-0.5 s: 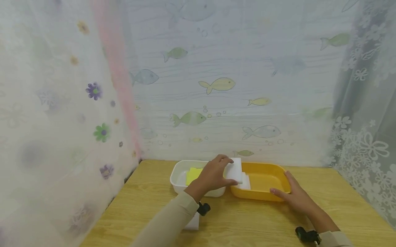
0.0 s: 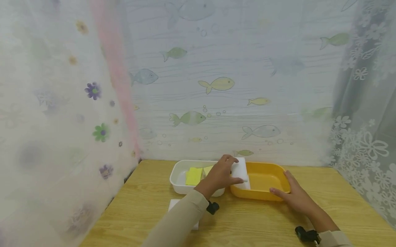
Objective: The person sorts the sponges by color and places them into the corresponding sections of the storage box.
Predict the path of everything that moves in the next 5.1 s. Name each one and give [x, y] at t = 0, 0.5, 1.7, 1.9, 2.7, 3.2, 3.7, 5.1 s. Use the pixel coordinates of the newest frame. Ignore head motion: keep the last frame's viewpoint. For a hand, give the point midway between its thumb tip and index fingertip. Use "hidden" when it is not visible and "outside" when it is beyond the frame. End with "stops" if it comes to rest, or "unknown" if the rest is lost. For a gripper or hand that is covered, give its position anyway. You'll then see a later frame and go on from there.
white rectangular sponge: [239, 170] [248, 172] [256, 176] [256, 176] [257, 178] [258, 183] stops
left hand: [239, 171] [247, 175] [254, 177] [254, 177] [255, 181] [254, 178] [253, 176] [195, 204]

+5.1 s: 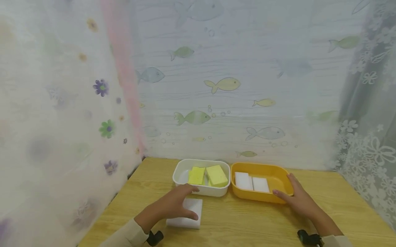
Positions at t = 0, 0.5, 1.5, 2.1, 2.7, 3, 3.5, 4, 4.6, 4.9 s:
white rectangular sponge: [194, 211] [194, 213] [201, 211] [211, 211] [227, 211] [237, 209] [248, 201] [255, 189] [263, 185] [264, 182]
white rectangular sponge: [175, 222] [177, 222] [181, 223] [195, 217] [206, 222] [226, 221] stops
left hand: [197, 203] [191, 212] [199, 210] [209, 209] [225, 208] [234, 205] [246, 197] [253, 187] [261, 183] [262, 179]

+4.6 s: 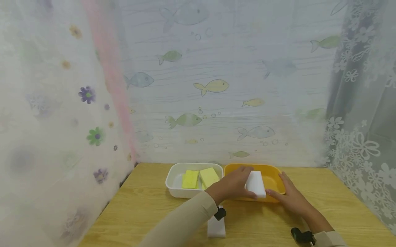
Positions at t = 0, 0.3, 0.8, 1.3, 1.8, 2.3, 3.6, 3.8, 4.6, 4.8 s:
white rectangular sponge: [217, 224] [217, 224] [217, 224] [217, 224] [217, 224] [217, 224] [219, 218] [223, 216] [242, 194] [244, 190]
left hand: [254, 183] [255, 180] [253, 180] [250, 180] [239, 184] [226, 201] [217, 214] [220, 212] [237, 195] [239, 190]

